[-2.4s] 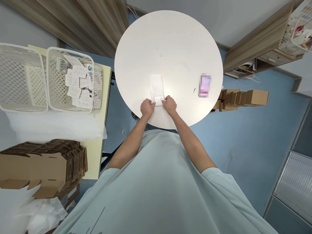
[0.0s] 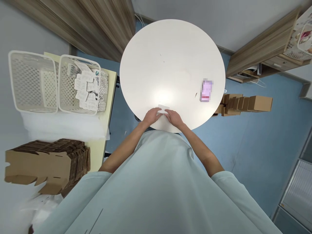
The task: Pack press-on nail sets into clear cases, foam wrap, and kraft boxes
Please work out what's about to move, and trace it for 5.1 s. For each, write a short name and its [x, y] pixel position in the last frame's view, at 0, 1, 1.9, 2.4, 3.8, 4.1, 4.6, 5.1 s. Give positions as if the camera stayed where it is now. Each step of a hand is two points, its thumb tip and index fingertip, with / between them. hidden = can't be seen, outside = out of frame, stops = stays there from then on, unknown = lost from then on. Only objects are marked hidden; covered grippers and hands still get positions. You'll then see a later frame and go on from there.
white foam wrap with nail case: [163, 110] [163, 108] [137, 105] [138, 106] [138, 106] [138, 106] [138, 106] hidden
flat kraft box blank: [39, 169] [39, 169] [39, 169] [39, 169] [35, 170] [37, 171] outside outside
left hand: [161, 114]/[162, 110] [161, 111]/[157, 107] [132, 108]/[130, 106] [130, 125]/[128, 124] [67, 169]/[72, 165] [68, 168]/[73, 165] outside/[3, 199] outside
right hand: [165, 114]/[163, 110] [166, 113]/[168, 113] [141, 110]/[144, 111] [142, 121]/[145, 123] [69, 166]/[71, 161] [83, 163]/[82, 160] [86, 165]/[81, 160] outside/[41, 155]

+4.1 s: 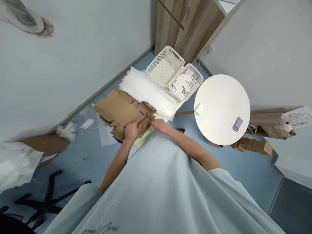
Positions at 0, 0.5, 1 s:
flat kraft box blank: [120, 112] [119, 108] [196, 90]
left hand: [140, 124]/[141, 123] [128, 119]/[129, 117] [190, 110]/[194, 106]
right hand: [155, 125]/[150, 123] [155, 128]/[149, 123] [220, 103]/[211, 105]

